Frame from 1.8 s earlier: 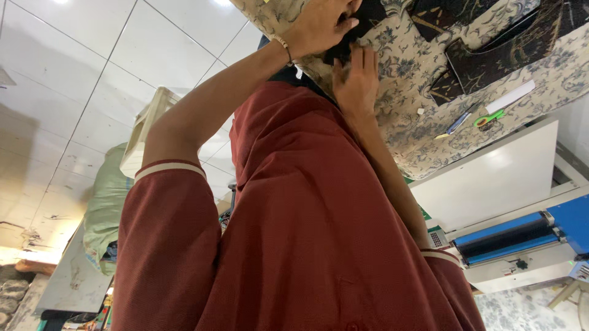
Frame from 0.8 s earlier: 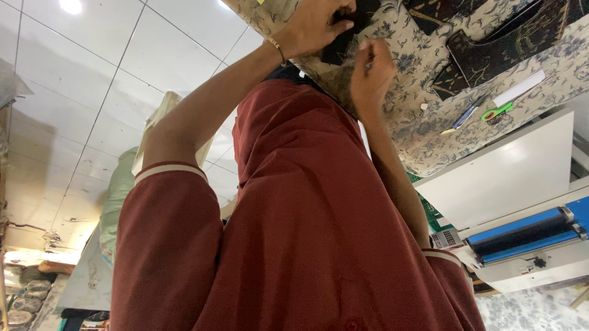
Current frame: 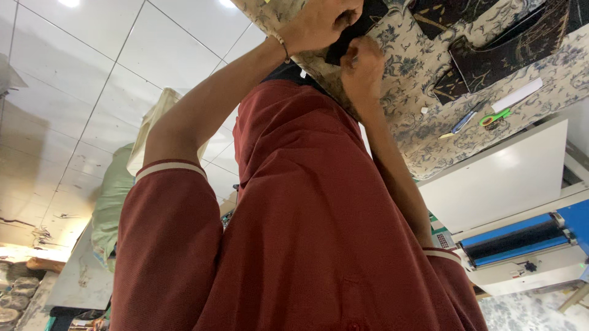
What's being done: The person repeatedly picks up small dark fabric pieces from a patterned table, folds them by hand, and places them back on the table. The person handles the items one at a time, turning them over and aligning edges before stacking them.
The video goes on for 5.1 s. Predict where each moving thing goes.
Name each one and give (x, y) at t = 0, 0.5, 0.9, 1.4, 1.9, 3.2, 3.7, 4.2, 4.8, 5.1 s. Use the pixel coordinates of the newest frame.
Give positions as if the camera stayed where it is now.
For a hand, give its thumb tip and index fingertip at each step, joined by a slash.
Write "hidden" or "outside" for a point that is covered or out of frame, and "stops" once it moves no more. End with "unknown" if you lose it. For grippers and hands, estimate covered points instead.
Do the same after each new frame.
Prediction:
left hand: (344, 16)/(348, 21) (354, 27)/(357, 19) (352, 13)/(351, 11) (342, 31)/(354, 29) (358, 16)/(355, 9) (353, 17)/(353, 25) (349, 31)/(353, 25) (346, 30)/(357, 24) (357, 21)/(356, 10) (356, 17)/(354, 14)
right hand: (350, 53)/(350, 47) (384, 30)/(377, 36) (342, 52)/(352, 40) (366, 47)/(365, 46) (340, 56)/(355, 43) (344, 53)/(350, 44) (363, 41)/(363, 44) (367, 35)/(364, 39) (346, 62)/(351, 50) (341, 56)/(349, 42)

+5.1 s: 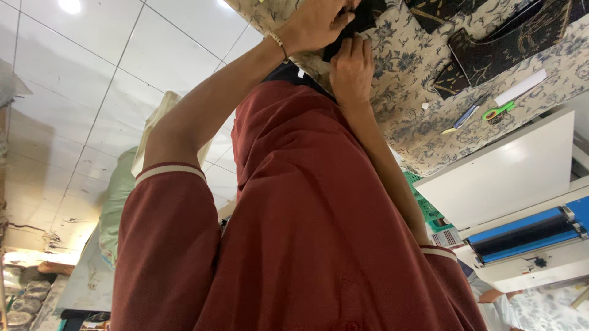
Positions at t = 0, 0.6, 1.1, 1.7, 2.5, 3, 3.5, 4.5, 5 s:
dark fabric strip stack: (354, 26) (355, 28) (354, 25) (351, 28) (350, 18) (355, 1) outside outside outside
dark fabric strip bundle: hidden hidden hidden hidden hidden (410, 18) (508, 59) (572, 16) (572, 16)
small white chalk piece: (425, 106) (425, 106) (425, 106) (425, 106) (425, 106) (425, 106) (425, 106) (442, 90) (478, 50)
left hand: (353, 14)/(351, 10) (343, 31)/(348, 14) (348, 13)/(344, 15) (341, 20)/(355, 20) (351, 17)/outside (355, 22)/outside (356, 20)/outside outside outside
right hand: (339, 53)/(347, 39) (370, 33)/(371, 38) (338, 56)/(348, 42) (359, 42)/(362, 41) (359, 26)/outside (422, 33)/(434, 31) (531, 62)/(536, 54) (449, 95)/(463, 84) (492, 52)/(491, 53)

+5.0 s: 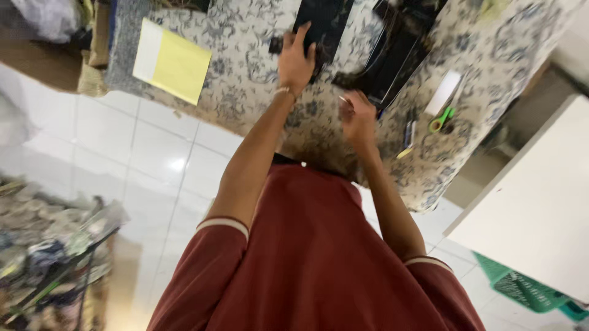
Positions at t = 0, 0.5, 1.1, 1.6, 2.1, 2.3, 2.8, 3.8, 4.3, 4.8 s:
dark fabric strip stack: (315, 23) (340, 1) stops
small white chalk piece: (342, 98) (333, 24) (345, 33) (349, 111) (385, 112) stops
left hand: (312, 43)/(307, 23) (312, 50)/(309, 22) (302, 47)/(299, 19) (302, 52)/(293, 24) outside outside outside outside outside outside
right hand: (346, 98)/(346, 99) (326, 28)/(327, 27) (332, 34)/(330, 32) (343, 113)/(344, 110) (369, 119)/(386, 105) (355, 128)/(372, 123) (317, 139)/(330, 135) (314, 115)/(320, 111) (309, 111)/(315, 106) (303, 120)/(306, 117)

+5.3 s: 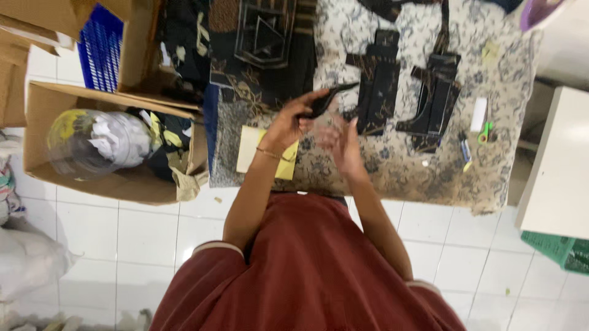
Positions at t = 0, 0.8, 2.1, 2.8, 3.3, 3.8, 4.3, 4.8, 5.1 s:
black chalk-lined fabric strip stack: (324, 101) (379, 175) (367, 178) stops
left hand: (307, 110)/(321, 93) (374, 191)/(381, 190) (358, 184)/(366, 177) (363, 173)/(356, 171) (358, 176)/(365, 175) (363, 180)/(368, 173) (367, 174)/(363, 169) (358, 173)/(359, 171) (360, 179)/(366, 173)
right hand: (357, 123)/(332, 117) (371, 158)/(372, 150) (377, 182)/(372, 180) (375, 188)/(376, 183) (372, 185)/(370, 181) (379, 175)/(372, 173) (381, 159)/(381, 162) (373, 185)/(371, 178) (375, 178)/(375, 175)

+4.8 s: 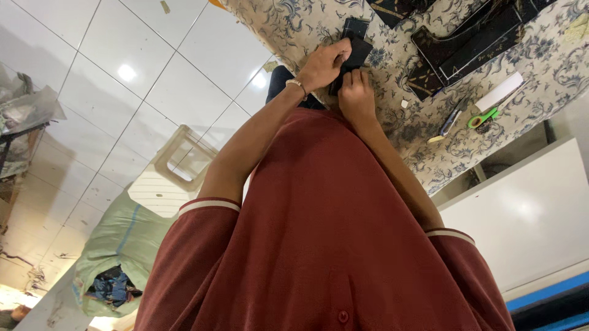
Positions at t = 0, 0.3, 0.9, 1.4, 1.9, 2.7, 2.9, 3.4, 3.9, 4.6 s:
left hand: (337, 61)/(340, 58) (335, 70)/(347, 67) (334, 60)/(337, 57) (337, 74)/(346, 67) (336, 60)/(338, 59) (349, 66)/(345, 59) (343, 62)/(336, 55) (333, 71)/(344, 67) (339, 57)/(337, 49) (338, 69)/(344, 62)
right hand: (344, 89)/(347, 78) (352, 80)/(354, 76) (341, 87)/(344, 79) (353, 73)/(355, 70) (340, 89)/(344, 80) (351, 81)/(354, 82) (339, 93)/(343, 82) (350, 78)/(352, 74) (337, 92)/(345, 80) (354, 72)/(355, 69)

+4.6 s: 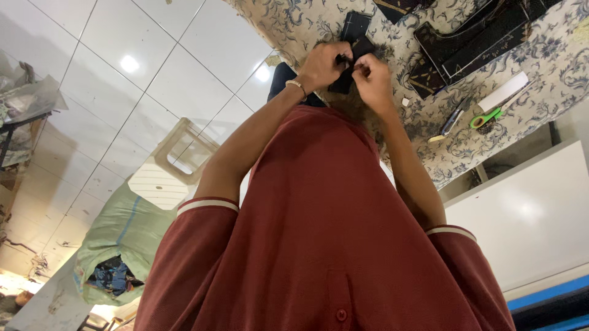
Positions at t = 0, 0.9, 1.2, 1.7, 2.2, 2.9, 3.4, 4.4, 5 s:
right hand: (359, 68)/(360, 65) (354, 74)/(358, 71) (359, 74)/(359, 80) (347, 85)/(350, 76) (364, 75)/(365, 77) (349, 88)/(349, 83) (355, 81)/(356, 77) (351, 83)/(353, 78) (356, 78)/(353, 71)

